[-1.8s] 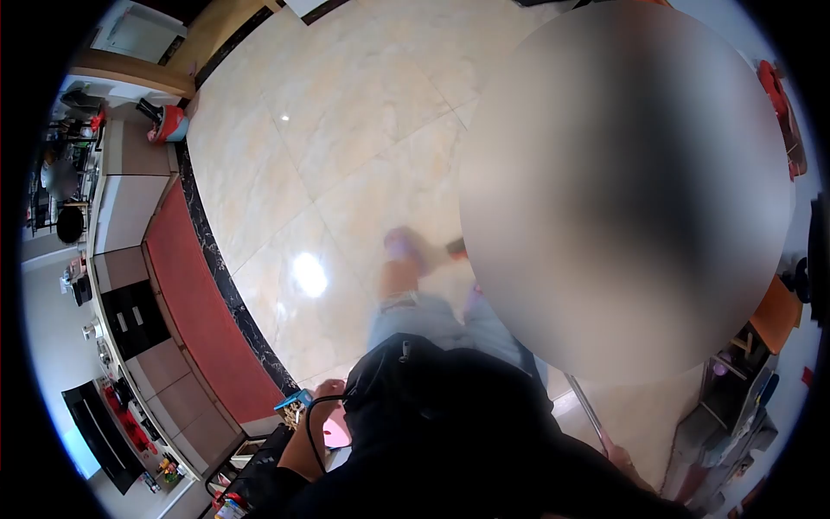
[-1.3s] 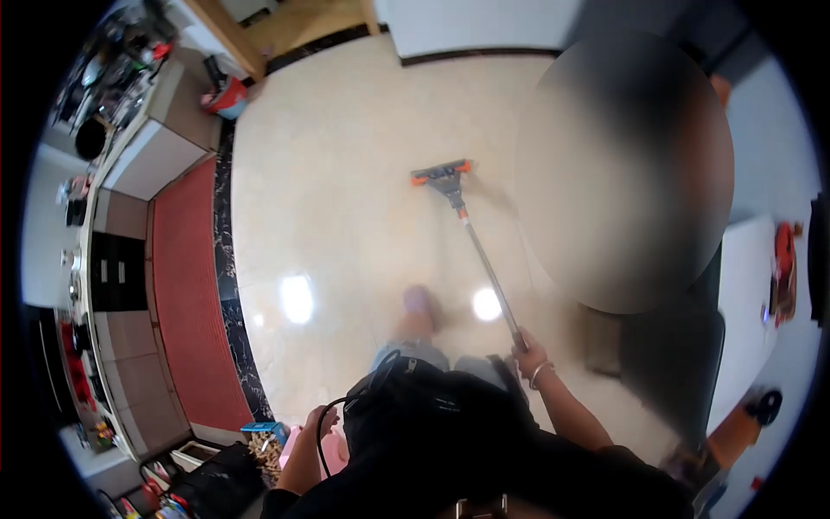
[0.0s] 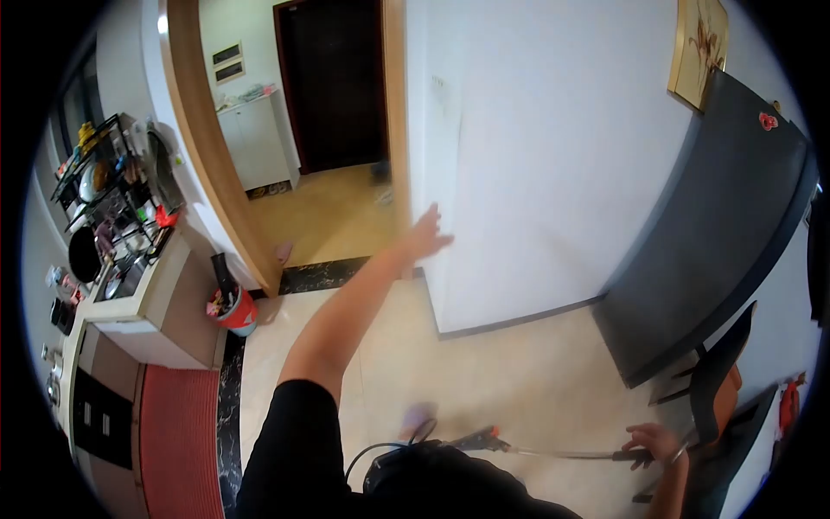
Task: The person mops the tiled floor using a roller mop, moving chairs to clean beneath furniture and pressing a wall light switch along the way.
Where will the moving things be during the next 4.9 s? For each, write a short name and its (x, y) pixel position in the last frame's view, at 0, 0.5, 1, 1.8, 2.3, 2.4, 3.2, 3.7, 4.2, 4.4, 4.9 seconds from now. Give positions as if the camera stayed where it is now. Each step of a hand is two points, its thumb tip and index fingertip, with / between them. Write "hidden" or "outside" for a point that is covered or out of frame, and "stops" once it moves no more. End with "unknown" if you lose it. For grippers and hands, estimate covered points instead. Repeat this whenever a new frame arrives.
grey and orange roller mop with metal handle: (538, 453) (509, 402) (516, 413) (512, 395) (528, 407) (529, 392) outside (597, 473) outside outside (625, 513)
left hand: (454, 239)/(432, 205) (440, 114)/(434, 89) (442, 112)/(439, 86) (495, 416)/(541, 409) (505, 450)/(506, 450) (503, 418)/(506, 416) outside (563, 471)/(579, 459) outside outside outside
right hand: (638, 434)/(632, 430) (605, 404)/(607, 408) (615, 416)/(619, 417) (531, 461)/(541, 460) (545, 487)/(548, 481) (536, 457)/(544, 447) unknown

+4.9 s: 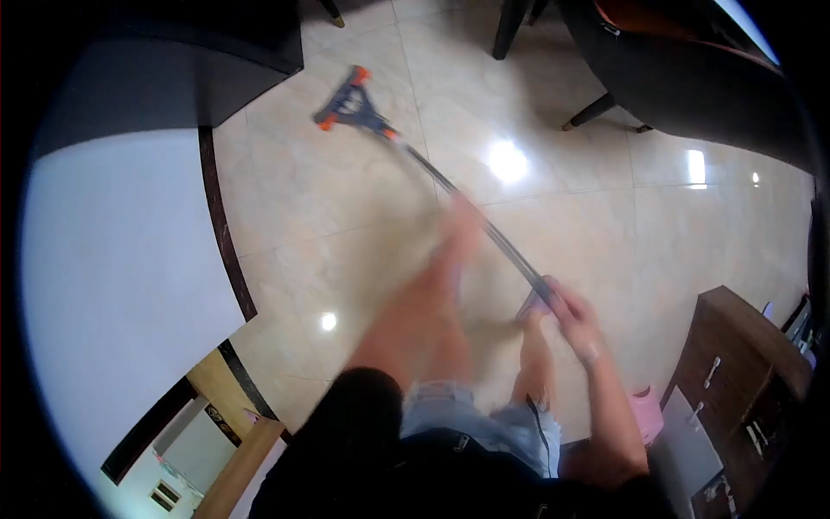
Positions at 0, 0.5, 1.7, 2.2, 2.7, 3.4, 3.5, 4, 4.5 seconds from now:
grey and orange roller mop with metal handle: (444, 183) hidden (522, 335) (552, 250) (619, 333) (698, 197) (692, 197) (620, 390) (761, 309)

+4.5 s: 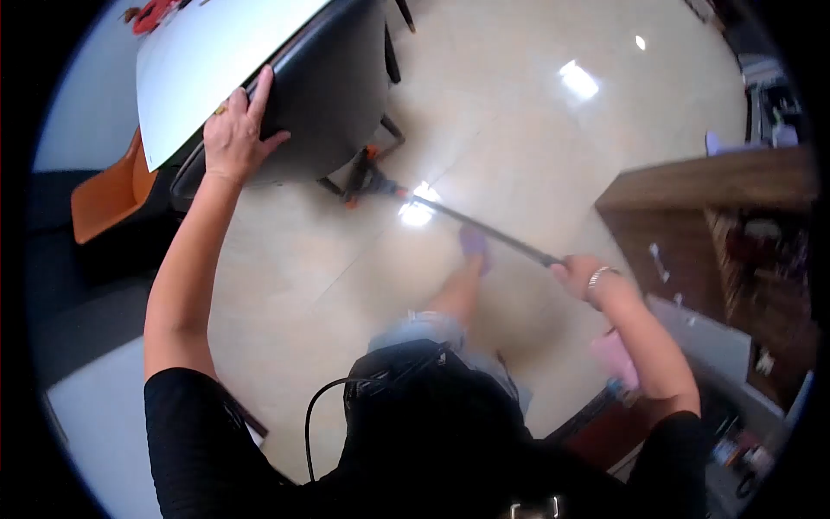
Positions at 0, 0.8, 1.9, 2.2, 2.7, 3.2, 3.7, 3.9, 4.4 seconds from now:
grey and orange roller mop with metal handle: (447, 211) (492, 72) (596, 79) (555, 110) (605, 38) (560, 196) (562, 155) (591, 61) (572, 200)
left hand: (275, 132)/(267, 64) (496, 128)/(472, 93) (600, 59)/(594, 61) (555, 100)/(543, 98) (629, 9)/(622, 2) (571, 158)/(564, 158) (601, 97)/(587, 87) (632, 34)/(621, 19) (571, 145)/(566, 150)
right hand: (560, 271)/(574, 277) (602, 60)/(580, 55) (664, 12)/(654, 12) (596, 47)/(584, 51) outside (609, 103)/(595, 109) (616, 59)/(604, 60) outside (603, 95)/(593, 95)

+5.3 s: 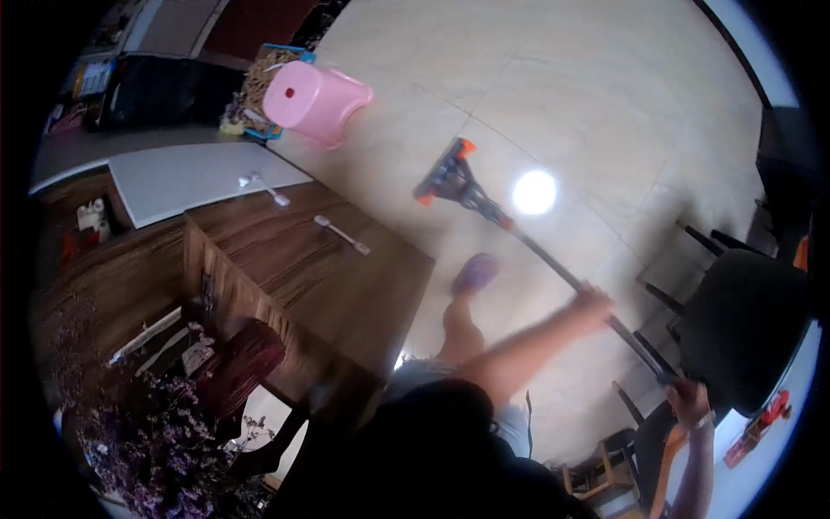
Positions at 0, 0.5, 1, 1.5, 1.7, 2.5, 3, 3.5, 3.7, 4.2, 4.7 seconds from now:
grey and orange roller mop with metal handle: (545, 257) (504, 291) (502, 289) (493, 411) (480, 457) (479, 413) (469, 433) (477, 442) (397, 471) (486, 479) (380, 473)
left hand: (603, 324)/(601, 315) (545, 356)/(546, 348) (519, 333)/(517, 326) (484, 421)/(500, 416) (468, 486)/(479, 478) (448, 437)/(461, 434) (436, 439)/(437, 437) (449, 443)/(455, 439) (364, 489)/(373, 486) (471, 457)/(482, 461) (341, 490)/(347, 489)
right hand: (667, 389)/(666, 384) (606, 424)/(614, 412) (560, 431)/(568, 418) (492, 502)/(499, 493) outside (429, 494)/(428, 490) (407, 505)/(411, 498) (405, 497)/(409, 493) outside (434, 503)/(444, 496) (319, 510)/(321, 504)

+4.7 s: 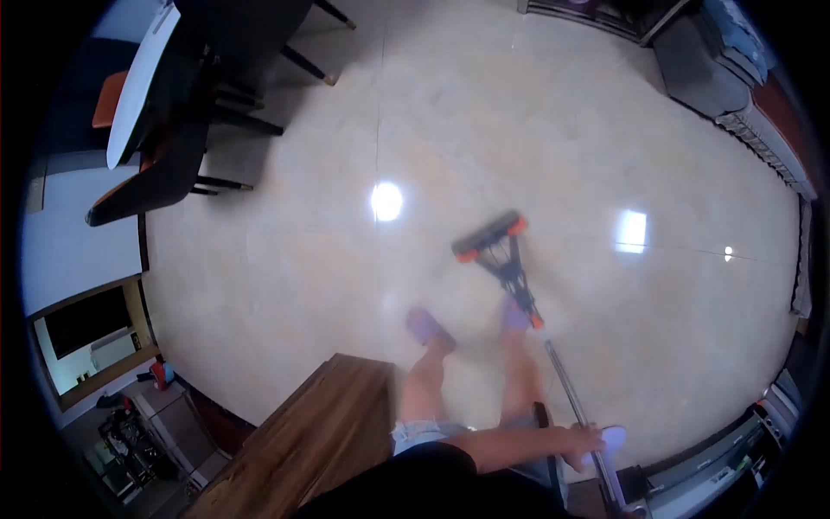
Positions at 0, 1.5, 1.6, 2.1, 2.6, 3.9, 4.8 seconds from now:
grey and orange roller mop with metal handle: (562, 374) (487, 461) (447, 463) (497, 488) outside (513, 500) (497, 506)
left hand: (573, 464)/(597, 441) outside outside outside outside outside outside
right hand: (615, 512)/(616, 497) (550, 516)/(556, 501) (505, 505)/(510, 487) outside outside outside outside

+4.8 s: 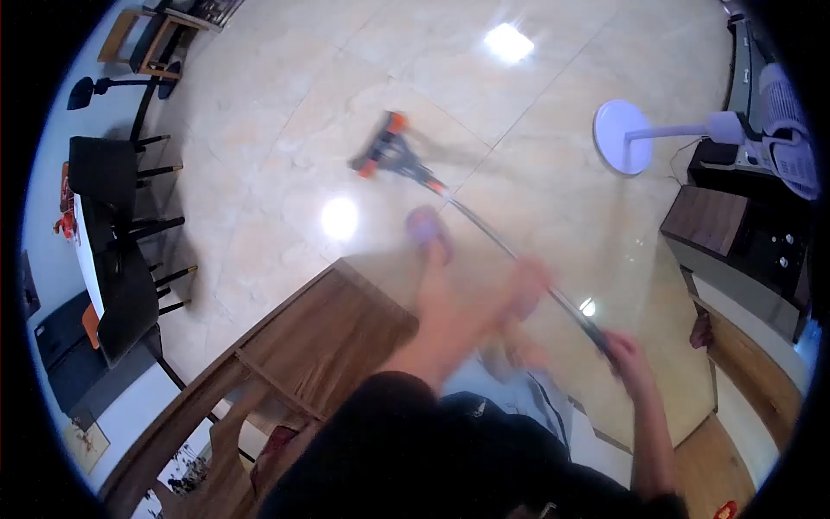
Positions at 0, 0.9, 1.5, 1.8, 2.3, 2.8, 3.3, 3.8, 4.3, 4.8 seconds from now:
grey and orange roller mop with metal handle: (490, 234) (525, 109) (568, 301) (635, 175) (623, 380) (622, 275) (578, 345) (419, 241) (504, 325) (571, 383)
left hand: (533, 297)/(546, 278) (526, 164)/(531, 147) (552, 384)/(555, 378) (609, 193)/(608, 187) (604, 434)/(616, 428) (617, 301)/(617, 286) (598, 396)/(605, 388) (464, 276)/(464, 263) (548, 334)/(537, 322) (593, 384)/(589, 368)
right hand: (612, 340)/(603, 337) (575, 229)/(572, 211) (572, 449)/(566, 456) (634, 285)/(634, 267) (630, 490)/(622, 488) (680, 348)/(676, 348) (657, 444)/(652, 449) (530, 351)/(524, 338) (615, 403)/(608, 387) (655, 411)/(651, 394)

